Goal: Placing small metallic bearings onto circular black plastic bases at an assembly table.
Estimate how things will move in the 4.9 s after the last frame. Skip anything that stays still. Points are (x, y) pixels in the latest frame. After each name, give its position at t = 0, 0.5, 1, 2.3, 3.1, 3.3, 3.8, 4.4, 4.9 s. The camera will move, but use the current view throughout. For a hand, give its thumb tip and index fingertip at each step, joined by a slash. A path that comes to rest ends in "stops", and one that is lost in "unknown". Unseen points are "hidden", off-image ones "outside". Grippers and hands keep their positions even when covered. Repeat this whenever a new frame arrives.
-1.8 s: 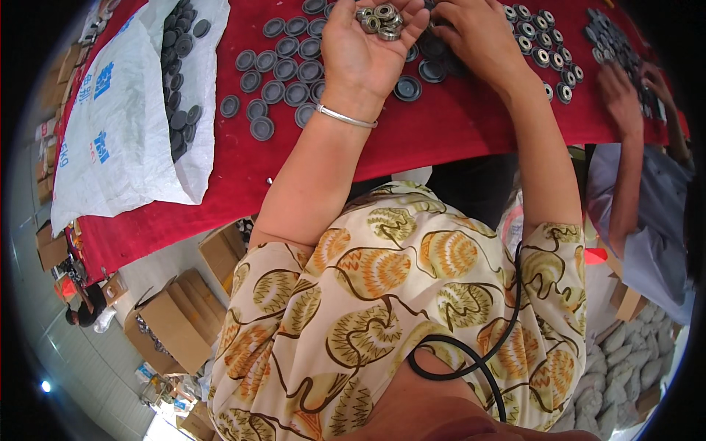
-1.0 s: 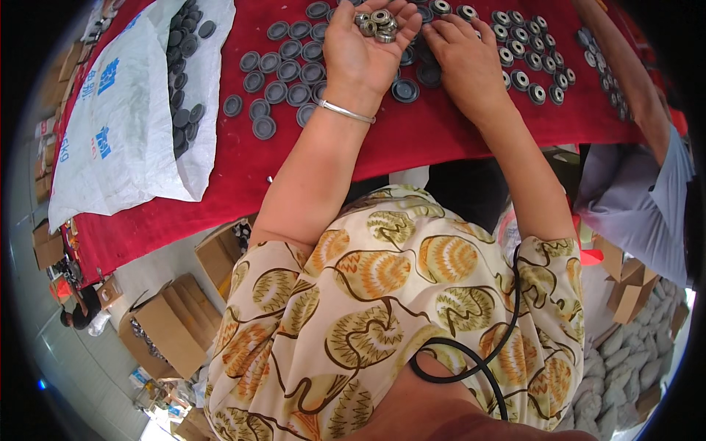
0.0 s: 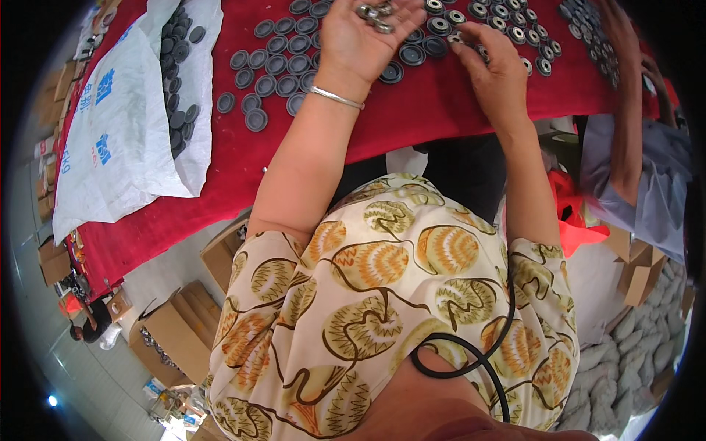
handful of metal bearings: (375, 15) (376, 16) (374, 16) (381, 19) (363, 15) (365, 15) (367, 15) (361, 12) (374, 14)
small metal bearing: (455, 39) (437, 45) (437, 44) hidden hidden hidden hidden hidden hidden
small metal bearing: hidden hidden hidden (434, 10) (417, 33) (417, 34) (415, 34) (413, 35) (443, 23)
right hand: (456, 45)/(462, 26) (444, 52)/(442, 42) (453, 66)/(440, 42) (434, 26)/(439, 4) (423, 39)/(422, 20) (425, 36)/(420, 21) (432, 43)/(422, 31) (441, 38)/(429, 19) (455, 54)/(431, 32)

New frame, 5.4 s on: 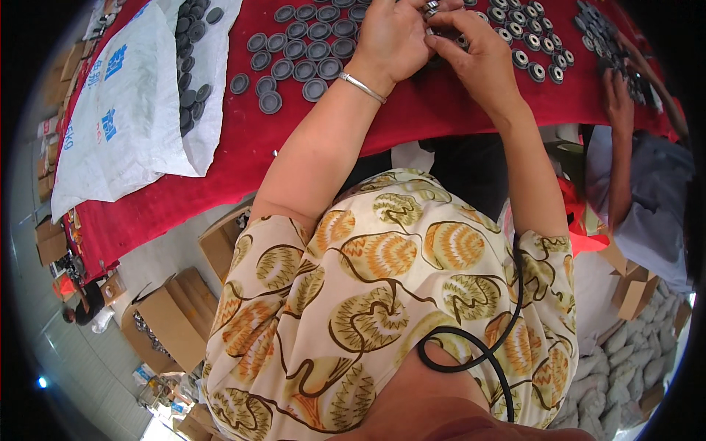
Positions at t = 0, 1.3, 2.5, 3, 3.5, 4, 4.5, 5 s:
handful of metal bearings: (430, 8) hidden (407, 13) hidden hidden hidden hidden hidden
small metal bearing: hidden hidden (437, 27) (407, 60) (431, 63) (427, 61) stops
round black plastic base: (409, 66) (409, 66) (409, 66) (406, 63) (429, 66) stops
right hand: (435, 41)/(438, 26) (454, 82)/(426, 54) (435, 42)/(435, 16) (410, 65)/(404, 38) (442, 73)/(435, 43) (440, 81)/(425, 55) (420, 30)/(416, 8) (419, 30)/(420, 13)

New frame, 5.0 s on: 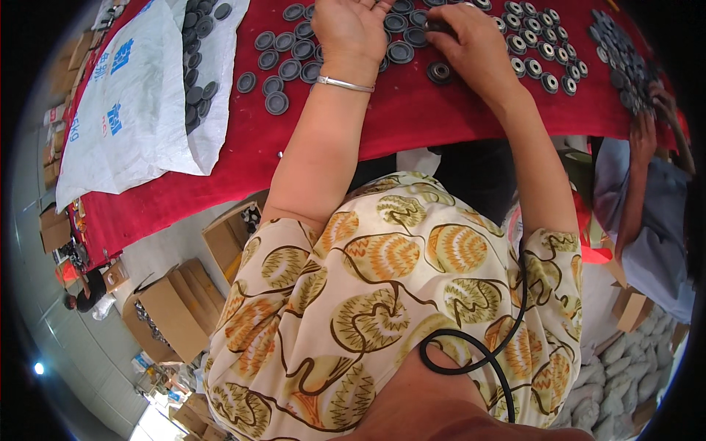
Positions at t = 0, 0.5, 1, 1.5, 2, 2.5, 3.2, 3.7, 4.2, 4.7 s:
small metal bearing: (435, 25) (422, 34) hidden hidden hidden hidden hidden hidden hidden hidden
left hand: outside outside outside (422, 31)/(409, 28) (435, 43)/(429, 32) outside outside outside outside outside
right hand: (435, 36)/(437, 18) (432, 43)/(422, 21) (441, 54)/(412, 30) (572, 82)/(584, 69) (574, 70)/(582, 62) (563, 73)/(569, 59) (565, 84)/(571, 72) (564, 88)/(570, 78) (565, 85)/(569, 76) (566, 77)/(571, 68)

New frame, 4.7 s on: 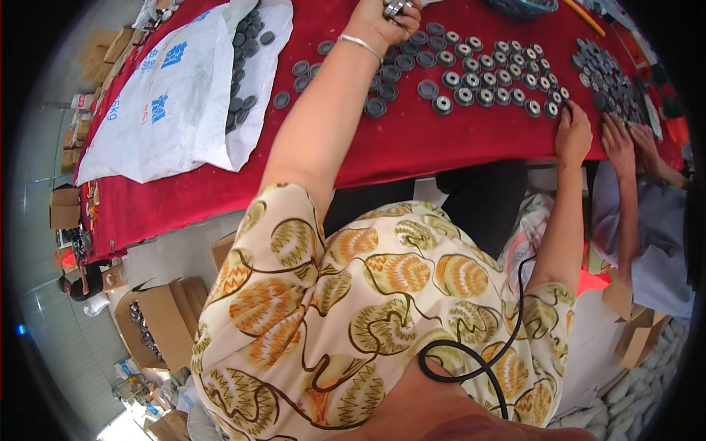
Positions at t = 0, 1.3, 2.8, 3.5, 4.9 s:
handful of metal bearings: (395, 9) (376, 50) (380, 52) stops
left hand: outside (366, 21)/(389, 28) (371, 22)/(396, 30) (368, 21)/(396, 30) (375, 22)/(402, 30)
right hand: (565, 108)/(569, 100) (443, 102)/(443, 81) (498, 49)/(493, 31) (486, 50)/(489, 34) (529, 94)/(539, 76)

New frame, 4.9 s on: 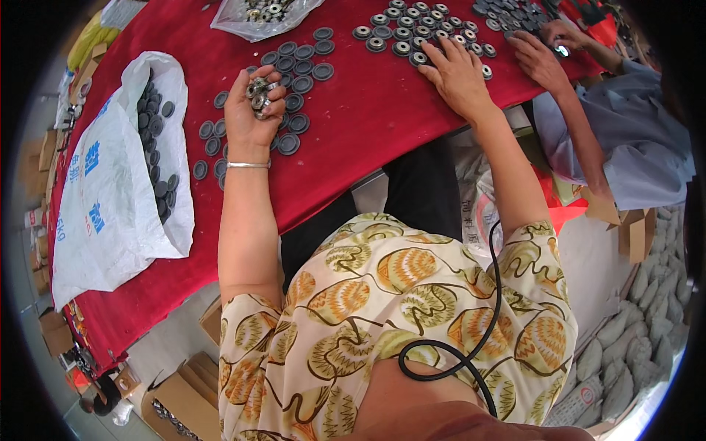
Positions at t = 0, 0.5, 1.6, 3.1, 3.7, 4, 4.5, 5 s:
handful of metal bearings: (259, 96) (309, 107) (301, 103) (274, 103) (235, 101) (221, 104) (265, 94) (191, 130)
small metal bearing: hidden (268, 87) (268, 87) hidden (267, 88) (268, 90) (336, 73) (238, 84)
small metal bearing: hidden hidden (371, 38) (387, 43) hidden hidden hidden hidden
left hand: (241, 70)/(269, 66) (301, 73)/(319, 81) (296, 74)/(319, 72) (262, 76)/(276, 70) (218, 82)/(225, 82) (204, 87)/(209, 85) (254, 71)/(262, 69) (186, 108)/(197, 106)
right hand: (421, 67)/(425, 44) (331, 96)/(314, 82) (372, 46)/(361, 43) (390, 33)/(390, 23) (284, 90)/(269, 75) (283, 88)/(280, 80) (352, 72)/(349, 65) (252, 83)/(247, 77)

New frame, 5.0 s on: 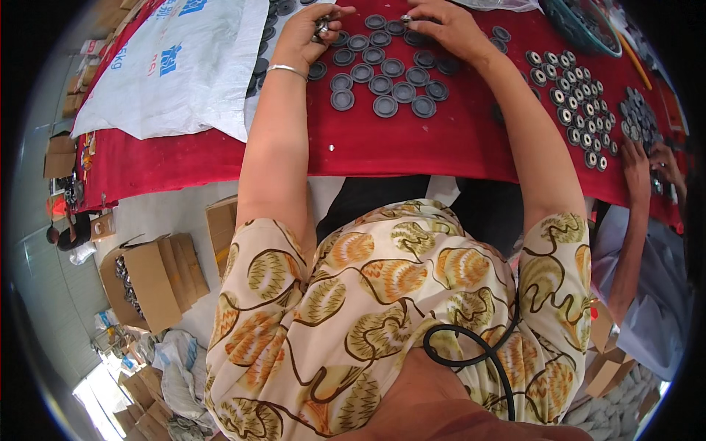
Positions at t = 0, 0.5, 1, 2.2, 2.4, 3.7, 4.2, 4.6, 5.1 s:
handful of metal bearings: (321, 29) (407, 37) (377, 25) (403, 55) (415, 36) (464, 78) (470, 81) (473, 83) (481, 94)
small metal bearing: (406, 19) (454, 53) (470, 35) (470, 86) (479, 76) (535, 92) (536, 94) stops
left hand: (329, 7)/(341, 11) (420, 15)/(425, 22) (387, 8)/(393, 15) (413, 26)/(420, 32) (417, 12)/(423, 17) (471, 49)/(490, 66) (471, 47)/(495, 69) (473, 49)/(498, 70) (494, 62)/(513, 86)
right hand: (412, 26)/(409, 19) (459, 58)/(454, 44) (477, 42)/(474, 35) (473, 98)/(470, 84) (481, 83)/(482, 72) (535, 96)/(540, 84) (536, 97)/(539, 85) (542, 96)/(544, 87) (549, 86)/(553, 77)

